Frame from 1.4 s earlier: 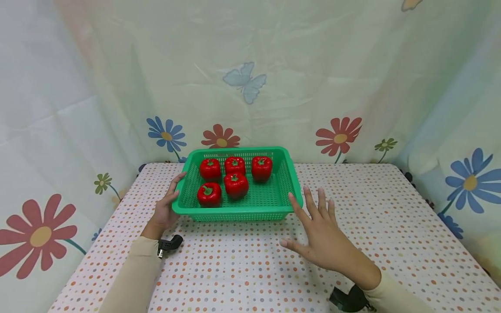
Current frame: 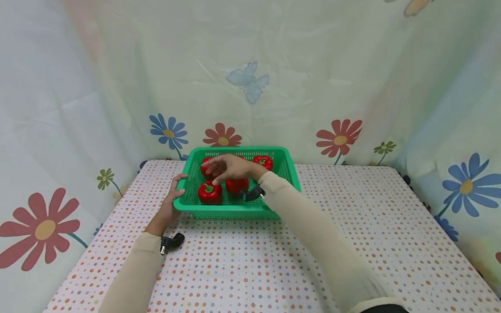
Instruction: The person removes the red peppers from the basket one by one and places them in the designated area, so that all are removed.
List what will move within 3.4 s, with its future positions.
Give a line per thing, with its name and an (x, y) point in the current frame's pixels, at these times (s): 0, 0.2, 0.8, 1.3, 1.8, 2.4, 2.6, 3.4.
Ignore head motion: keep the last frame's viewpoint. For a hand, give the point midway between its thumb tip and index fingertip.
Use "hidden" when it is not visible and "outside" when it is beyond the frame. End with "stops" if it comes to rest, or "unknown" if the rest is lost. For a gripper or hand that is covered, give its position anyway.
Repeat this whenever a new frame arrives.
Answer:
red bell pepper: (210, 193) (210, 193) (209, 192) (209, 193) (210, 193) (208, 182) (208, 177) (232, 165)
right hand: (219, 173) (217, 182) (220, 191) (221, 192) (222, 194) (219, 182) (218, 178) (240, 165)

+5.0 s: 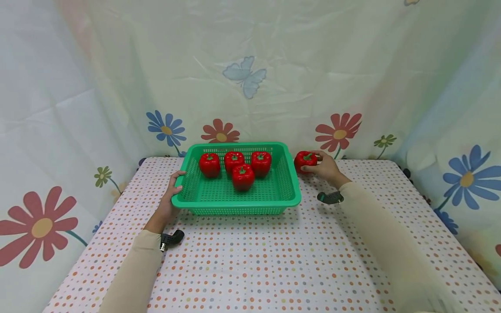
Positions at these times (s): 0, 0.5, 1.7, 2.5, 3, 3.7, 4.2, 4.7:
red bell pepper: (243, 177) (243, 177) (242, 178) (241, 179) (239, 181) (244, 171) (277, 150) (317, 143)
right hand: (318, 159) (317, 160) (253, 165) (251, 175) (249, 176) (253, 165) (290, 143) (331, 135)

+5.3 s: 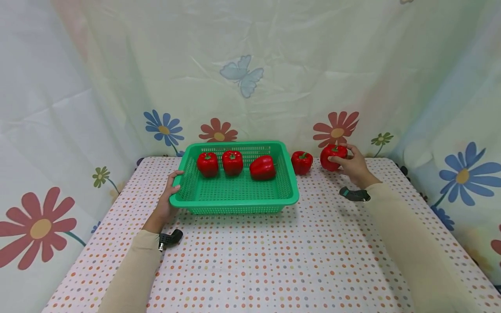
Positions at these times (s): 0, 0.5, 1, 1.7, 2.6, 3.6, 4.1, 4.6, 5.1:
right hand: (347, 149) (346, 152) (345, 155) (322, 138) (258, 144) (240, 159) (237, 162) (236, 164) (235, 166)

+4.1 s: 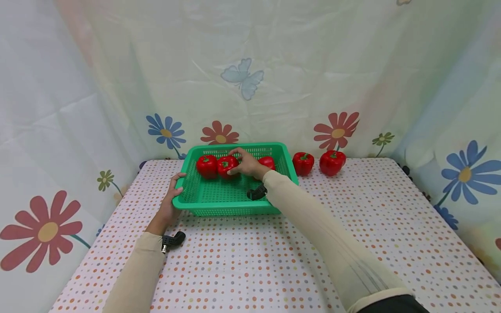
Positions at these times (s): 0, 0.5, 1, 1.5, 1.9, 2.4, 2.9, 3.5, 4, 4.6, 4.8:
red bell pepper: (228, 168) (227, 169) (228, 171) (229, 168) (235, 158) (253, 154) (286, 146) (324, 140) (363, 141) (362, 160) (363, 161)
right hand: (240, 163) (238, 166) (237, 167) (238, 163) (247, 151) (265, 147) (298, 138) (338, 131) (376, 131) (379, 151) (380, 153)

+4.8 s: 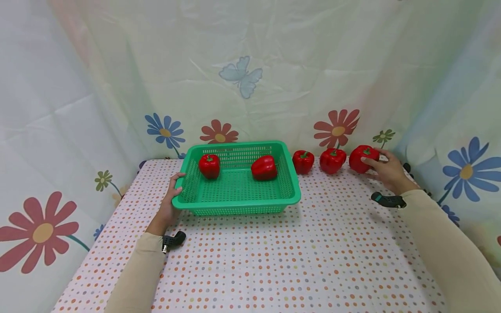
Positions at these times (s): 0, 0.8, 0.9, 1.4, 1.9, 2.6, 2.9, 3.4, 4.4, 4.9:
right hand: (381, 151) (382, 152) (381, 148) (352, 131) (274, 131) (224, 147) (222, 151) (221, 156) stops

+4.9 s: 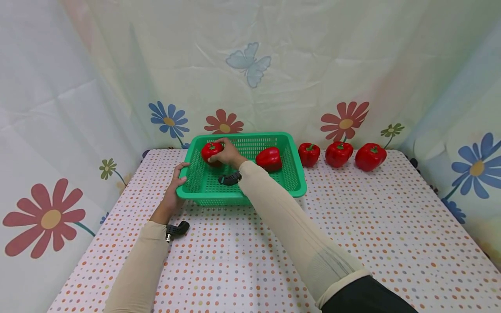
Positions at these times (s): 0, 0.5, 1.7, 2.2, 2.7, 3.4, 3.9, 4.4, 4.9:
red bell pepper: (212, 154) (214, 151) (239, 151) (285, 155) (313, 156) (313, 171) (313, 172) (316, 169) (316, 169)
right hand: (225, 151) (225, 149) (252, 145) (297, 150) (328, 150) (327, 166) (327, 169) (330, 162) (281, 155)

